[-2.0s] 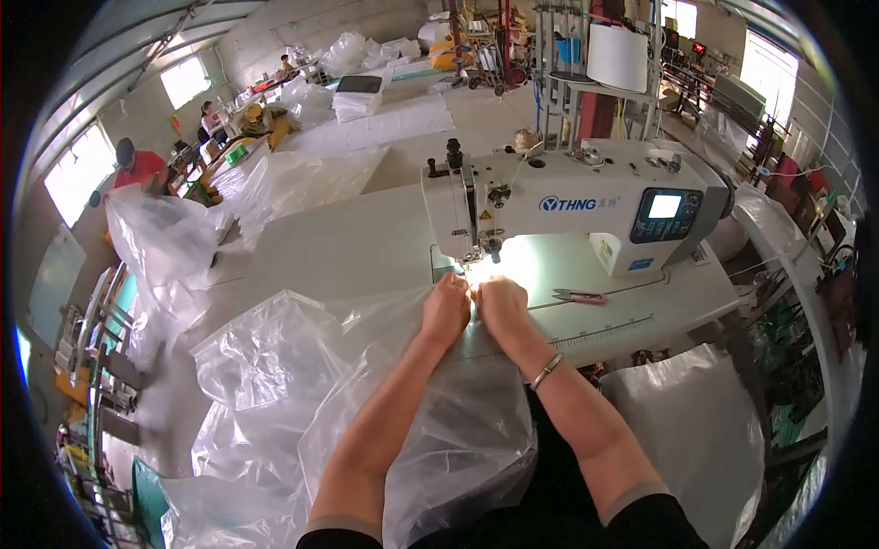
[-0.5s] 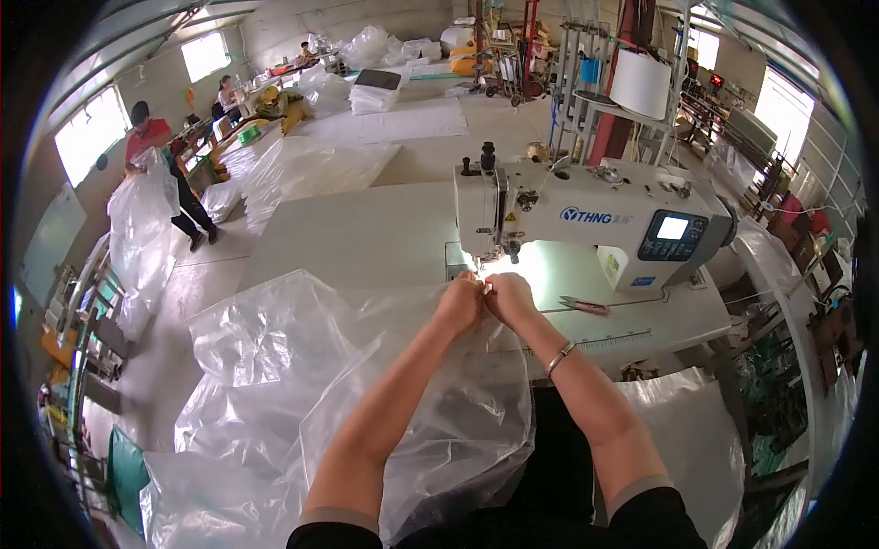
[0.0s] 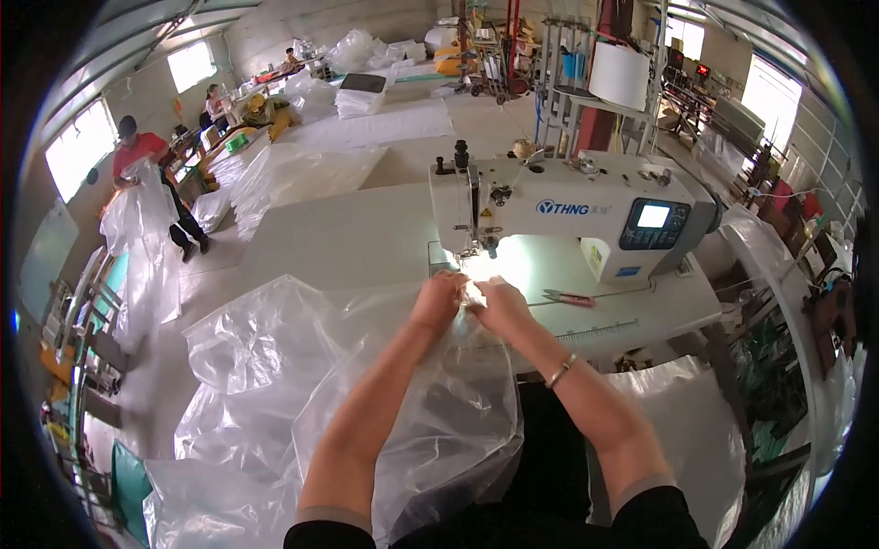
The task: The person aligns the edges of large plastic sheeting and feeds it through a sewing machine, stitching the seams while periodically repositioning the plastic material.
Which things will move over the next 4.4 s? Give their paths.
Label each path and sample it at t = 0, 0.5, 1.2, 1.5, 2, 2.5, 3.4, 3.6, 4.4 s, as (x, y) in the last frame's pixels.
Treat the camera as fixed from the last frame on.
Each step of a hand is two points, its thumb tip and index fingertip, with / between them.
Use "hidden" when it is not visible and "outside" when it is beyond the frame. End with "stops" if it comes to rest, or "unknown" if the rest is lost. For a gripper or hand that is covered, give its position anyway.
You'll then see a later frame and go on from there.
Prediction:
large translucent plastic sheet: (357, 401) (358, 401) (360, 394) (358, 395) (362, 423) (338, 448) stops
left hand: (460, 287)/(466, 282) (462, 290)/(460, 289) (464, 297)/(462, 292) (456, 284)/(455, 282) (456, 464)/(464, 447) (392, 504)/(381, 489) (448, 498)/(452, 483) (455, 497)/(460, 479) (463, 495)/(463, 489)
right hand: (477, 303)/(478, 295) (477, 304)/(490, 310) (475, 316)/(473, 313) (465, 306)/(464, 306) (509, 376)/(513, 360) (419, 441)/(411, 435) (456, 491)/(461, 492) (454, 481)/(458, 487) (468, 515)/(477, 516)

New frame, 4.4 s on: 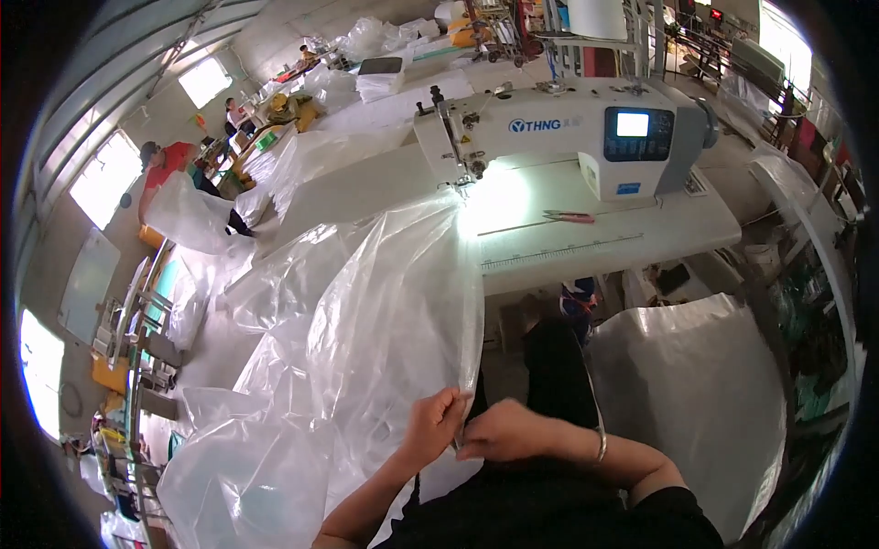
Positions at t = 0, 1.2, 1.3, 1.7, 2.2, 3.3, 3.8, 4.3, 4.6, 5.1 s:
large translucent plastic sheet: (350, 350) (345, 332) (344, 325) (342, 315) (342, 313) (346, 313) (329, 330) (296, 352) (279, 361) (279, 368)
left hand: (462, 402)/(464, 398) (468, 399)/(469, 397) (464, 386)/(464, 386) (459, 335)/(461, 336) (472, 298)/(477, 283) (396, 413)/(371, 386) (368, 465)/(347, 420) (149, 417)/(142, 392) (175, 372)/(174, 344) (235, 465)/(236, 459)
right hand: (466, 425)/(478, 429) (476, 242)/(477, 243) (474, 238)/(476, 238) (475, 238)/(478, 240) (486, 307)/(490, 285) (471, 299)/(486, 277) (427, 361)/(426, 351) (428, 424)/(414, 415) (413, 468)/(375, 440) (316, 433)/(284, 378)

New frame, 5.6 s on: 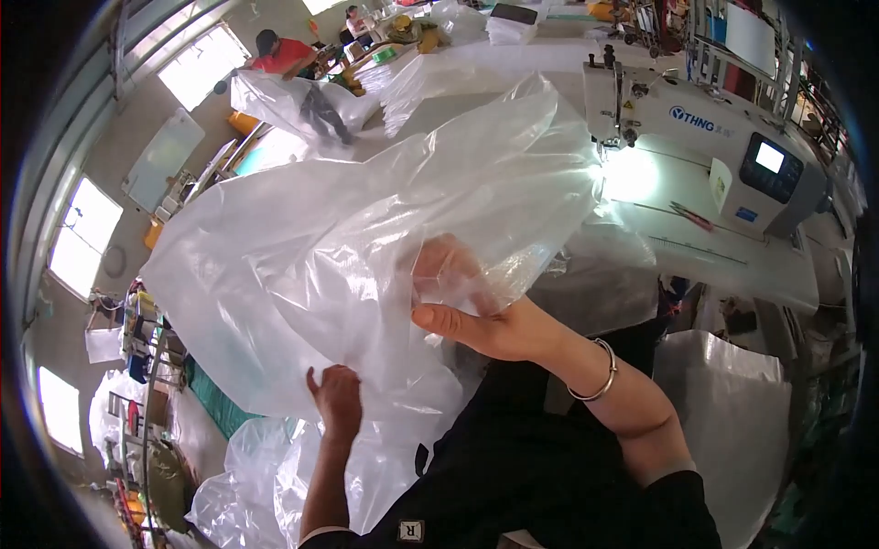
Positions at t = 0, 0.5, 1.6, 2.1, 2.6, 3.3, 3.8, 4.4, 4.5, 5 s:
large translucent plastic sheet: (371, 261) (396, 277) (471, 255) (471, 256) (458, 249) (443, 229) (440, 213) (447, 212) (448, 208) (448, 193)
left hand: (344, 384)/(343, 374) (210, 358)/(211, 353) (580, 377)/(587, 326) (586, 337)/(584, 326) (605, 327)/(609, 319) (568, 335)/(572, 329) (588, 263)/(583, 263) (611, 238)/(618, 226) (605, 232)/(612, 219) (601, 184)/(602, 180)
right hand: (422, 332)/(414, 284) (478, 451)/(461, 439) (636, 316)/(641, 310) (592, 344)/(592, 322) (584, 255)/(576, 249) (604, 229)/(610, 221) (603, 193)/(604, 193) (611, 263)/(614, 259) (607, 257)/(610, 254) (602, 212)/(605, 216)

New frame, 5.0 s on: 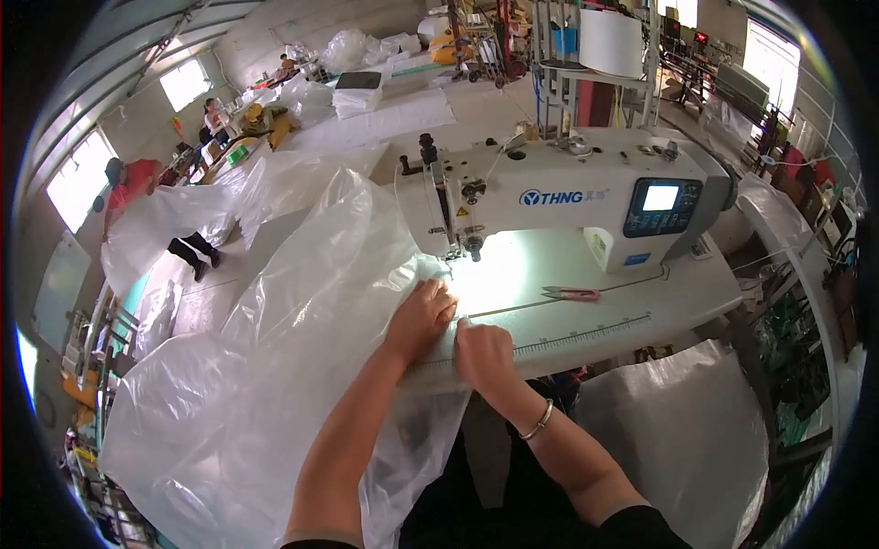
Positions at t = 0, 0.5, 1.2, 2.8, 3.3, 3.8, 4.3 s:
large translucent plastic sheet: (288, 377) (286, 365) (281, 377) hidden (268, 442) (247, 438) (255, 453)
left hand: (452, 307)/(453, 299) (439, 275)/(438, 272) (415, 275)/(419, 264) unknown
right hand: (462, 338)/(467, 340) (458, 309)/(459, 310) (458, 316)/(458, 306) unknown

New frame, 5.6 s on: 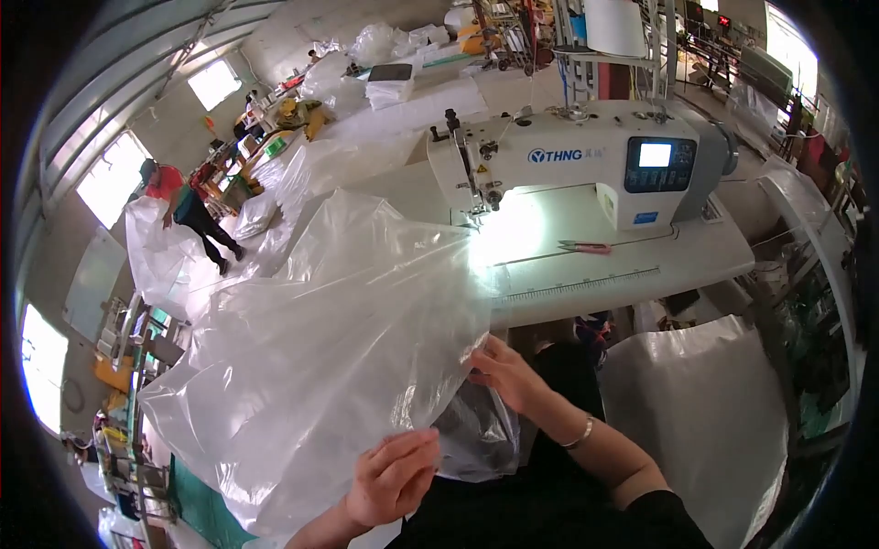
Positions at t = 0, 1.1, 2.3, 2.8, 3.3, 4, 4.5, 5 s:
large translucent plastic sheet: (330, 364) (362, 351) (344, 341) (347, 340) (346, 338) (340, 339) stops
left hand: (435, 465)/(437, 446) (482, 444)/(501, 430) (481, 242)/(480, 240) (495, 255)/(487, 249) (493, 249)/(481, 245) (492, 245)/(479, 245) (480, 240)/(477, 243) (479, 243)/(480, 238)
right hand: (475, 350)/(469, 357) (492, 372)/(482, 375) (493, 240)/(507, 245) (509, 228)/(512, 227) (494, 231)/(502, 232) (497, 234)/(512, 239) (496, 241)/(514, 254) (493, 243)/(500, 251)

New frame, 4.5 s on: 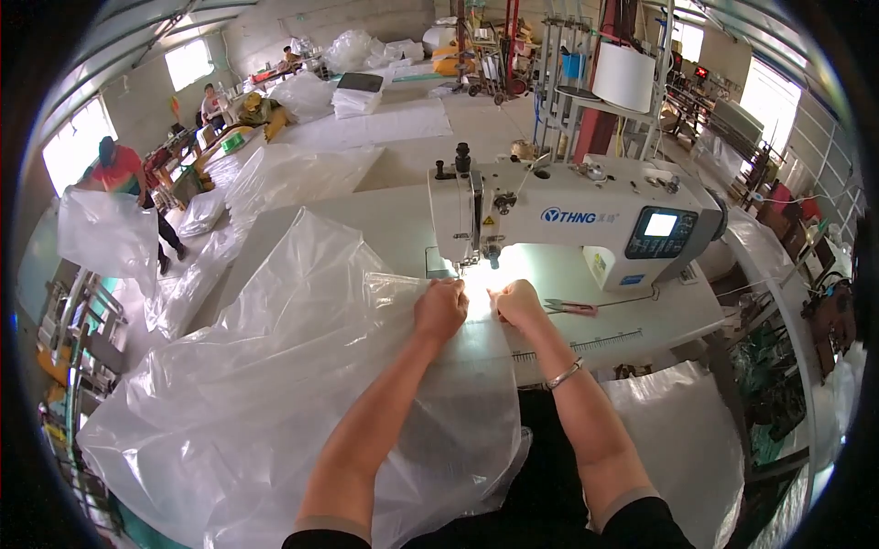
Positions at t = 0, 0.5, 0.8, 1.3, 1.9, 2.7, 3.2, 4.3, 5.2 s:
large translucent plastic sheet: (295, 391) (292, 395) (297, 392) (298, 392) (299, 391) (298, 395) (308, 382) (306, 367) (316, 410)
left hand: (463, 292)/(458, 294) (462, 295)/(462, 289) (466, 302)/(466, 294) (466, 300)/(467, 290) (463, 302)/(461, 297) (462, 310)/(462, 300) (458, 311)/(463, 295) (447, 300)/(458, 291) (438, 442)/(442, 408)
right hand: (481, 295)/(500, 311) (478, 296)/(484, 306) (483, 295)/(484, 301) (476, 305)/(483, 312) (471, 295)/(484, 304) (485, 298)/(483, 294) (477, 293)/(476, 288) (473, 298)/(472, 296) (490, 389)/(485, 372)

